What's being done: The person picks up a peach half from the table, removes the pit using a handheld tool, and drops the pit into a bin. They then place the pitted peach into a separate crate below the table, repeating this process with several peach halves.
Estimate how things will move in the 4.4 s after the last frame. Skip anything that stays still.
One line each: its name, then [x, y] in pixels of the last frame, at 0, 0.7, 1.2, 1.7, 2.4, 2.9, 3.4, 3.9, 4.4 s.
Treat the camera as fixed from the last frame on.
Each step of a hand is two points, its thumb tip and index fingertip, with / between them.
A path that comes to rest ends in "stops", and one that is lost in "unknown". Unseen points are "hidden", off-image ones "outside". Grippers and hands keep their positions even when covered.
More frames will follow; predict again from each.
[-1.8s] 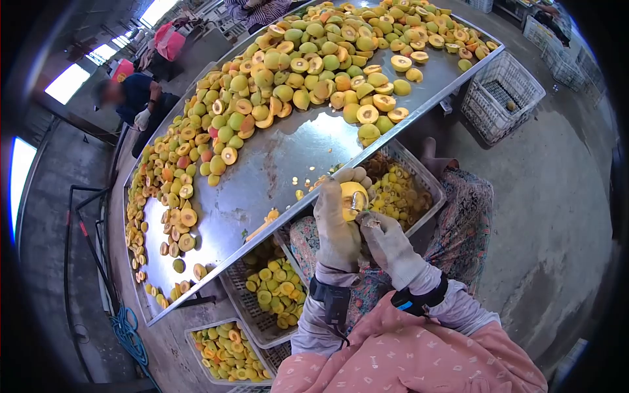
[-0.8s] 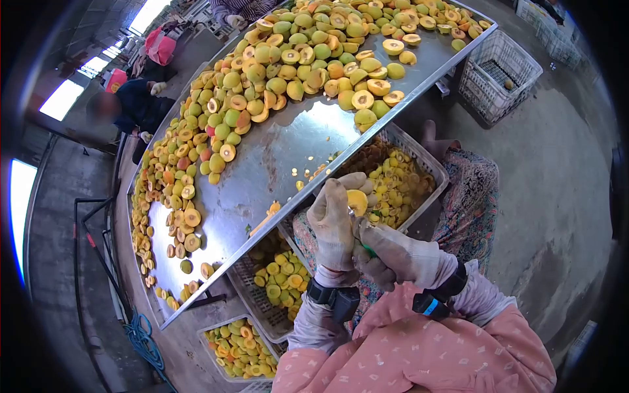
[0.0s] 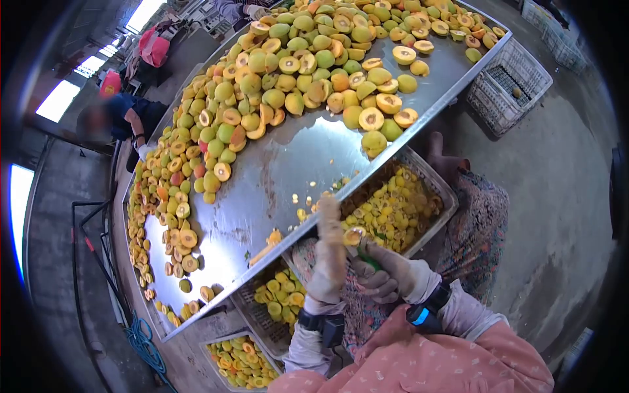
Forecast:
green-handled pitting tool: [365, 254] [389, 222] [374, 229] [360, 252] [355, 279] [353, 273] [344, 273] [362, 253] [378, 280]
yellow peach half: hidden [307, 125] [363, 221] [356, 254] [334, 275] [336, 272] [334, 271] [366, 237] [374, 228]
left hand: [338, 234]/[318, 210] [312, 125]/[302, 114] [341, 211]/[363, 189] [325, 248]/[354, 220] [289, 242]/[350, 244] [295, 240]/[345, 242] [320, 262]/[329, 240] [335, 227]/[362, 206] [353, 210]/[369, 203]
right hand: [366, 238]/[372, 267] [390, 211]/[386, 234] [374, 245]/[374, 233] [362, 268]/[359, 258] [356, 296]/[357, 272] [347, 289]/[356, 274] [341, 291]/[343, 277] [360, 260]/[351, 271] [366, 276]/[375, 295]

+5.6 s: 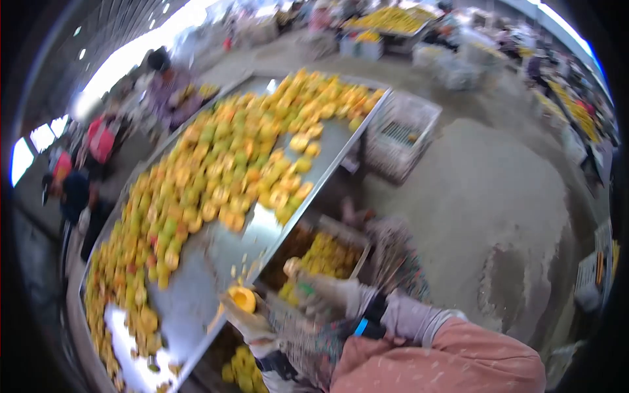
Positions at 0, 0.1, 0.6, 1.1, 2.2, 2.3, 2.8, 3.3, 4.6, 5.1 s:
green-handled pitting tool: [302, 283] [304, 283] [292, 279] [283, 255] [282, 295] [280, 292] [290, 308] [294, 297] [287, 282] [284, 295]
yellow peach half: [241, 300] [220, 329] hidden hidden hidden hidden hidden hidden hidden hidden
orange-yellow peach half: [234, 221] [234, 221] [234, 221] [245, 229] [269, 282] [270, 283] [281, 279] [238, 322] hidden hidden
yellow peach half: [226, 213] [226, 213] [226, 213] [226, 213] [226, 213] [226, 213] [226, 213] [226, 213] [270, 267] [269, 285]
left hand: [223, 294]/[237, 290] [205, 320]/[206, 318] [273, 238]/[255, 223] [248, 239]/[248, 230] [246, 281]/[259, 261] [246, 275]/[265, 257] [264, 269]/[278, 263] [229, 312]/[230, 309] [271, 265]/[269, 254] [249, 284]/[261, 267]
right hand: [300, 272]/[306, 293] [299, 272]/[305, 291] [289, 269]/[295, 284] [286, 262]/[286, 273] [281, 296]/[285, 306] [281, 293]/[288, 313] [289, 291]/[303, 321] [291, 281]/[305, 310] [289, 288]/[289, 290] [285, 303]/[284, 307]

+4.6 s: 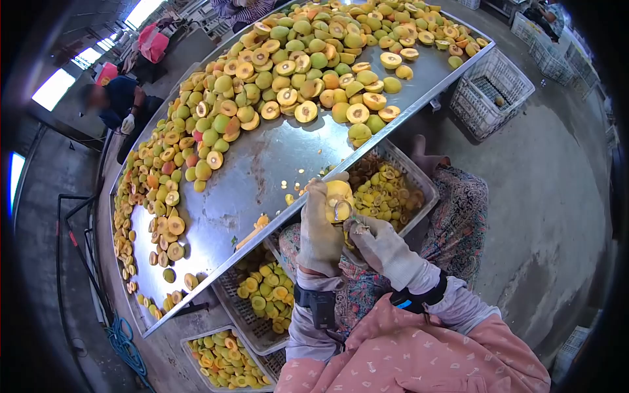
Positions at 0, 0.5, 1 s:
green-handled pitting tool: [350, 219] [345, 238] [345, 242]
yellow peach half: [338, 199] [337, 226] [334, 226]
left hand: [340, 196]/[340, 181] [311, 222]/[330, 200] [317, 228]/[329, 206]
right hand: [351, 229]/[349, 228] [344, 250]/[339, 252] [342, 253]/[337, 263]

